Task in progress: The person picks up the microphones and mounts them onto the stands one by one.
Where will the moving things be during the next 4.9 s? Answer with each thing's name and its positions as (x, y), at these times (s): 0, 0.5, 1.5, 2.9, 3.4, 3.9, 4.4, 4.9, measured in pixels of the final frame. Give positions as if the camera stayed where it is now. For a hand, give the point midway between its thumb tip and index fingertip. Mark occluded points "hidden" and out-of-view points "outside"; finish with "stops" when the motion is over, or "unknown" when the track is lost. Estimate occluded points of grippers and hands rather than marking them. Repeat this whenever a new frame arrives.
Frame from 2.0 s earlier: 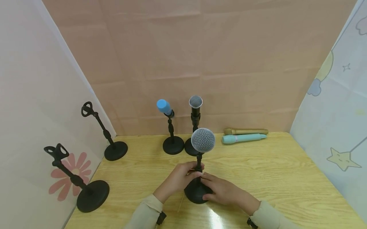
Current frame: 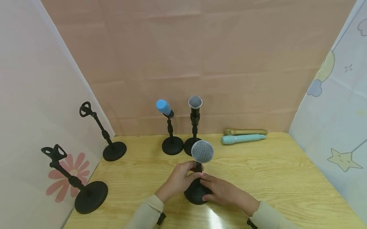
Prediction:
red microphone with silver mesh head: (202, 152) (202, 152) (199, 150) (171, 138) (161, 134) (148, 129) (141, 123) (139, 115)
black microphone stand: (198, 179) (198, 179) (196, 177) (176, 165) (167, 162) (156, 156) (149, 151) (147, 141)
left hand: (206, 174) (205, 174) (196, 188) (178, 179) (169, 174) (159, 168) (152, 162) (149, 152)
right hand: (204, 192) (204, 192) (202, 190) (182, 180) (173, 176) (163, 170) (156, 164) (153, 155)

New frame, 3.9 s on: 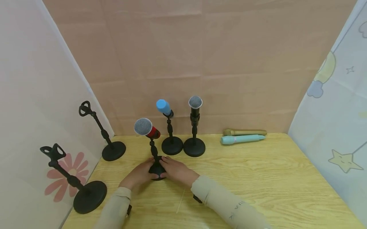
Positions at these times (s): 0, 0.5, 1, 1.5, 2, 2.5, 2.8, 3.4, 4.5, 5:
red microphone with silver mesh head: (147, 129) (140, 122) (139, 114) (140, 110) stops
black microphone stand: (155, 156) (149, 151) (147, 140) (147, 136) stops
black microphone stand: (73, 181) (73, 181) (73, 181) (73, 181) (73, 181) (73, 181) (73, 181) (74, 182) (75, 180) (85, 179)
left hand: (159, 168) (151, 162) (148, 152) (148, 148) (143, 155) (127, 175) (115, 186) (90, 207) (89, 201) (98, 199)
right hand: (162, 170) (155, 164) (153, 155) (153, 151) (161, 152) (197, 150) (217, 146) (239, 143) (246, 139) (244, 141)

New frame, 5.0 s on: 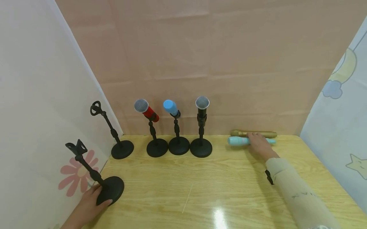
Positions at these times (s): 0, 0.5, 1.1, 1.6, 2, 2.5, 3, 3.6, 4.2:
black microphone stand: (95, 176) (102, 176) (113, 178) (126, 179) (135, 179) (148, 179) (162, 179) (177, 178) (193, 176)
mint green microphone: (251, 141) (245, 136) (239, 132) (237, 127) (233, 127) (228, 127) (222, 125) (212, 125) (208, 120)
left hand: (107, 196) (112, 196) (125, 199) (136, 201) (144, 201) (158, 201) (172, 202) (184, 201) (198, 197)
right hand: (252, 142) (247, 140) (242, 136) (236, 132) (230, 131) (224, 132) (217, 131) (207, 132) (203, 125)

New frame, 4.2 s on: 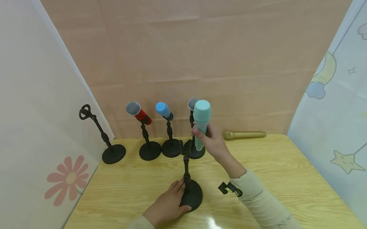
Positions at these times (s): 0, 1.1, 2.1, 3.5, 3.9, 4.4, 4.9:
black microphone stand: (187, 177) (198, 174) stops
mint green microphone: (201, 121) (199, 121) (200, 131) (203, 136) stops
left hand: (192, 199) (202, 195) stops
right hand: (196, 127) (192, 129) (192, 139) (211, 145) (209, 162) (203, 179) (202, 188)

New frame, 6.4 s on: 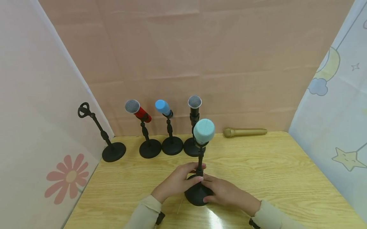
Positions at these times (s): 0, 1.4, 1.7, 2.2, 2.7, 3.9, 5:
black microphone stand: (200, 172) (199, 173) (199, 173) (199, 178) (199, 178) (200, 177) (217, 156)
mint green microphone: (204, 134) (202, 134) (202, 136) (200, 150) (200, 150) (202, 148) (223, 127)
left hand: (208, 174) (207, 176) (207, 176) (207, 176) (208, 177) (199, 192) (215, 171)
right hand: (204, 193) (205, 194) (204, 194) (204, 194) (205, 194) (205, 193) (221, 172)

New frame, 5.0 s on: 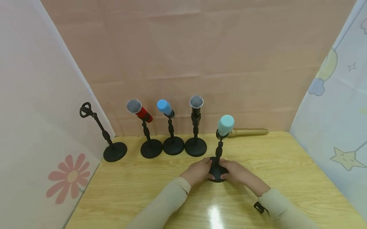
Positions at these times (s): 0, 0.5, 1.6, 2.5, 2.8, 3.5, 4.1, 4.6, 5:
black microphone stand: (218, 156) (221, 148) (221, 137) stops
mint green microphone: (225, 127) (228, 119) (227, 109) stops
black microphone stand: (106, 135) (106, 135) (106, 135) (106, 135) (106, 135) (107, 135) (109, 137) (111, 141) (116, 145)
left hand: (216, 172) (219, 163) (221, 154) (162, 159) (140, 157) (115, 152) (117, 153) (120, 158) (123, 163)
right hand: (223, 172) (225, 164) (225, 152) (250, 132) (248, 133) (249, 139) (247, 139) (246, 137) (246, 134)

